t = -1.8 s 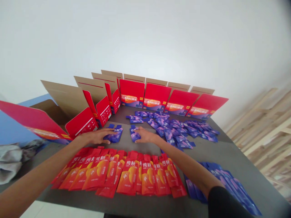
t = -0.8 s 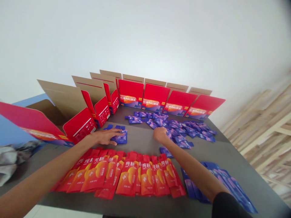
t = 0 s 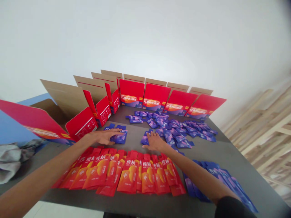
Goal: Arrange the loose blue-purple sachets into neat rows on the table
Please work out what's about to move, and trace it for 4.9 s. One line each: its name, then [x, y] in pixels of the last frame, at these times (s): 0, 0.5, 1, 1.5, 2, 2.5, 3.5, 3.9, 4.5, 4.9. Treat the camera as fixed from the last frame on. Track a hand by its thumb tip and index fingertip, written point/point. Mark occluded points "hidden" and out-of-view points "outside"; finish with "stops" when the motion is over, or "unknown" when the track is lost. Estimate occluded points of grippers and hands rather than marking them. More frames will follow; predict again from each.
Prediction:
blue-purple sachet: [147, 138] [125, 137] [129, 136] stops
blue-purple sachet: [169, 136] [169, 136] [164, 133] [163, 133] [141, 137] [140, 137] [136, 138] stops
blue-purple sachet: hidden hidden hidden hidden hidden [160, 132] [159, 134] [152, 137] [144, 139] [142, 139]
left hand: [112, 144]/[123, 134] [112, 144]/[122, 134] [120, 146]/[129, 136] [121, 145]/[130, 137] [121, 146]/[131, 138] [122, 145]/[130, 138] [128, 145]/[136, 138] [129, 146]/[136, 138] [128, 145]/[135, 138] [132, 147]/[139, 135]
right hand: [143, 147]/[147, 134] [124, 146]/[127, 132] [156, 134]/[162, 127] [157, 140]/[152, 136] [142, 143]/[140, 137] [140, 146]/[140, 133] [153, 139]/[154, 133] [151, 144]/[145, 139] [143, 149]/[142, 133] [148, 133]/[147, 124]

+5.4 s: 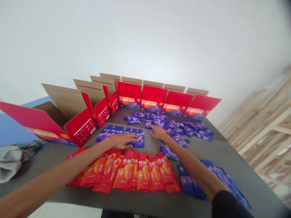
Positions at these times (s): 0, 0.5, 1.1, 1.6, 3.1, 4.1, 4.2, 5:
blue-purple sachet: [150, 125] [149, 125] [146, 141] stops
blue-purple sachet: hidden hidden [161, 129] [161, 128] [153, 139] [150, 141] stops
left hand: [131, 147]/[139, 142] [130, 146]/[138, 142] [131, 145]/[138, 142] [136, 147]/[144, 143] [137, 146]/[144, 143] [127, 135]/[130, 128] [121, 133]/[124, 126] [107, 142]/[111, 133]
right hand: [150, 132]/[148, 127] [147, 129]/[146, 125] [145, 150]/[143, 142] [160, 128]/[161, 123] [152, 143]/[150, 135] [156, 130]/[160, 128] [157, 131]/[158, 130] [159, 130]/[160, 129]

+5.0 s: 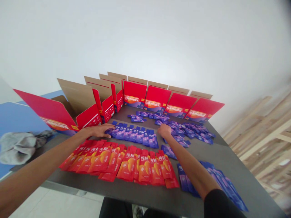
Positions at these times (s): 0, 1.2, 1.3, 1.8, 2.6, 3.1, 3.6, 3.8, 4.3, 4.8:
blue-purple sachet: [164, 132] [109, 131] [109, 131] [115, 131] [113, 130] [113, 130] [113, 130] hidden hidden hidden
blue-purple sachet: hidden [167, 140] [167, 140] [167, 140] [167, 140] [168, 138] [141, 130] [123, 132] [119, 133] [122, 132]
left hand: [111, 137]/[115, 129] [110, 128]/[115, 125] [110, 128]/[115, 125] [115, 129]/[118, 128] [115, 134]/[118, 128] [113, 137]/[118, 128] [112, 138]/[118, 129] [112, 138]/[118, 129] [111, 138]/[118, 128] [116, 137]/[121, 129]
right hand: [161, 130]/[162, 129] [113, 128]/[113, 129] [112, 129]/[112, 130] [127, 123]/[126, 124] [165, 141]/[168, 135] [168, 139]/[168, 138] [140, 129]/[140, 128] [125, 132]/[126, 130] [118, 135]/[120, 132] [162, 127]/[164, 125]

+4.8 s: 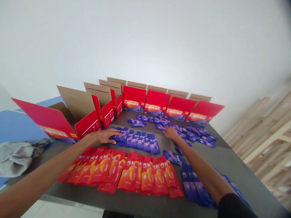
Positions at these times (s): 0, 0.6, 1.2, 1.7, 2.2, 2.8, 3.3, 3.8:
blue-purple sachet: [161, 127] [159, 128] [160, 130] [161, 131] [148, 135] [129, 140] [131, 138] [131, 138]
left hand: [116, 143]/[121, 134] [116, 145]/[123, 135] [119, 144]/[124, 135] [119, 144]/[123, 135] [118, 144]/[124, 136] [119, 145]/[124, 135] [123, 144]/[128, 136] [125, 144]/[131, 137]
right hand: [163, 131]/[165, 129] [154, 129]/[155, 127] [158, 132]/[161, 130] [160, 134]/[160, 134] unknown

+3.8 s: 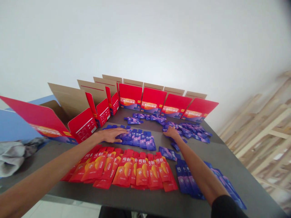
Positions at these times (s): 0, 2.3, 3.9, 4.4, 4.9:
blue-purple sachet: [168, 129] [133, 137] [133, 137] hidden hidden
blue-purple sachet: hidden [176, 147] hidden [155, 135] [147, 136]
left hand: [121, 142]/[127, 135] [126, 144]/[129, 140] [132, 142]/[137, 139] [127, 137]/[130, 131] [125, 134]/[127, 130]

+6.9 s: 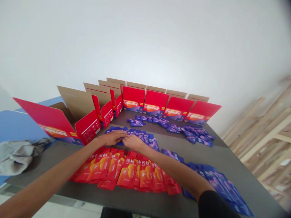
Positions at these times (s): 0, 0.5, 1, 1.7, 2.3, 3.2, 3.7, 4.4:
blue-purple sachet: [174, 128] [174, 128] [169, 133] [171, 130] [129, 130] [123, 134] [123, 134] hidden
left hand: [122, 139]/[128, 137] [124, 137]/[129, 134] [124, 137]/[128, 133] [127, 128]/[130, 127] [134, 125]/[128, 131] [129, 136]/[121, 134] unknown
right hand: [126, 141]/[124, 142] [164, 127]/[164, 125] [171, 136]/[167, 131] [171, 130]/[172, 131] [135, 130]/[134, 128] [166, 129]/[164, 131] [184, 137]/[185, 134] [186, 135]/[189, 134]

